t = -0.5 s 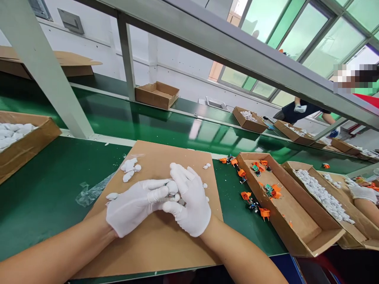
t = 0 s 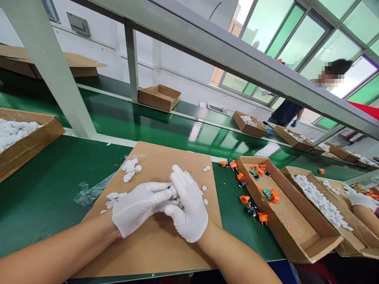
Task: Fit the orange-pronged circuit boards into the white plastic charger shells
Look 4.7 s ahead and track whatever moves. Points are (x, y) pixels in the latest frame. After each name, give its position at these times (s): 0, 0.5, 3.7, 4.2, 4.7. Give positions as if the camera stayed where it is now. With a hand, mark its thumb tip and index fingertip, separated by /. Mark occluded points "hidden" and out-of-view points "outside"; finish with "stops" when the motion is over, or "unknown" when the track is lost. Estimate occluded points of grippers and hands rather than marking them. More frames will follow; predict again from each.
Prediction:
orange-pronged circuit board: (172, 197) (168, 191) (168, 137) stops
orange-pronged circuit board: hidden hidden hidden (207, 159) (179, 186)
left hand: (178, 190)/(178, 200) (172, 184)/(173, 194) unknown
right hand: (167, 209)/(172, 171) (165, 194)/(171, 170) (216, 162)/(214, 152) (209, 158)/(207, 156) (180, 192)/(176, 182)

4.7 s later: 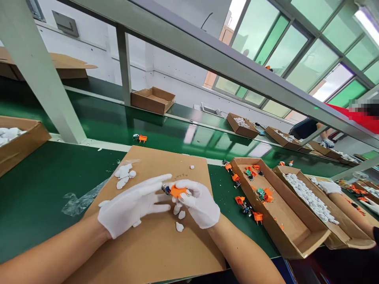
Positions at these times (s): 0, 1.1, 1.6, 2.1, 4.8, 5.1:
orange-pronged circuit board: (175, 191) (159, 175) (163, 178) (169, 189) (172, 188) (170, 192)
left hand: (164, 184)/(174, 180) (155, 182)/(160, 177) (159, 174)/(165, 174) (174, 199)/(178, 192) (162, 199)/(166, 201) (174, 193)/(180, 193)
right hand: (176, 197)/(172, 187) (187, 178)/(182, 171) (184, 181)/(180, 173) (172, 187)/(167, 181) (157, 206)/(169, 173) (163, 201)/(167, 179)

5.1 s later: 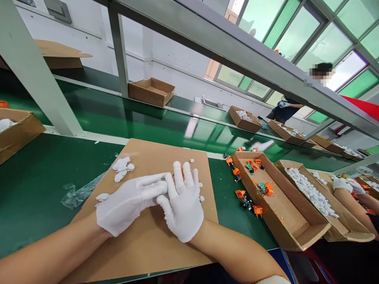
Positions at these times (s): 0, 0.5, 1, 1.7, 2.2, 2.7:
orange-pronged circuit board: (168, 186) (166, 193) (165, 192) (165, 195) (166, 197) (166, 198)
left hand: (171, 187)/(178, 187) (167, 188)/(170, 192) (171, 190)/(168, 198) (171, 199)/(168, 206) (169, 193)/(170, 201) (169, 187)/(174, 202)
right hand: (161, 195)/(165, 173) (164, 195)/(157, 185) (158, 208)/(165, 170) (166, 201)/(156, 190) (156, 215)/(160, 175) (155, 211)/(166, 171)

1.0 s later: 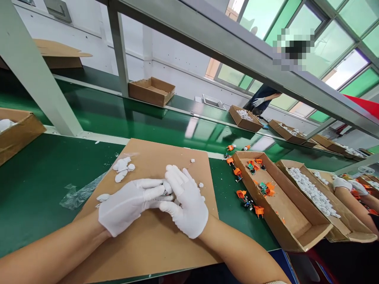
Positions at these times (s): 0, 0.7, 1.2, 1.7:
left hand: (172, 190)/(170, 198) (172, 199)/(169, 206) (170, 194)/(171, 201) (170, 187)/(175, 202)
right hand: (159, 208)/(166, 170) (167, 201)/(157, 190) (157, 215)/(161, 175) (156, 211)/(167, 171)

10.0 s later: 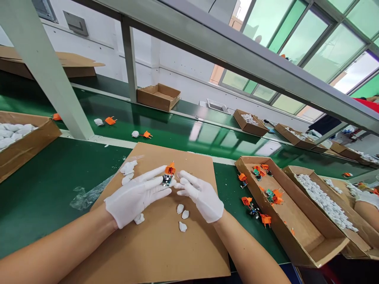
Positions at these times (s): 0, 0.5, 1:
orange-pronged circuit board: (169, 174) (172, 182) (175, 181)
left hand: (163, 186)/(173, 175) (173, 182)/(169, 172) (169, 188)/(176, 176)
right hand: (183, 183)/(179, 175) (180, 185)/(176, 178) (179, 188)/(174, 184)

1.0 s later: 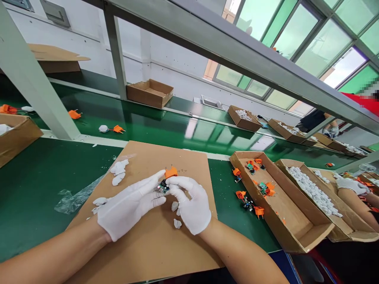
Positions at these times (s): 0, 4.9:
left hand: (161, 186)/(168, 174) (166, 197)/(175, 191)

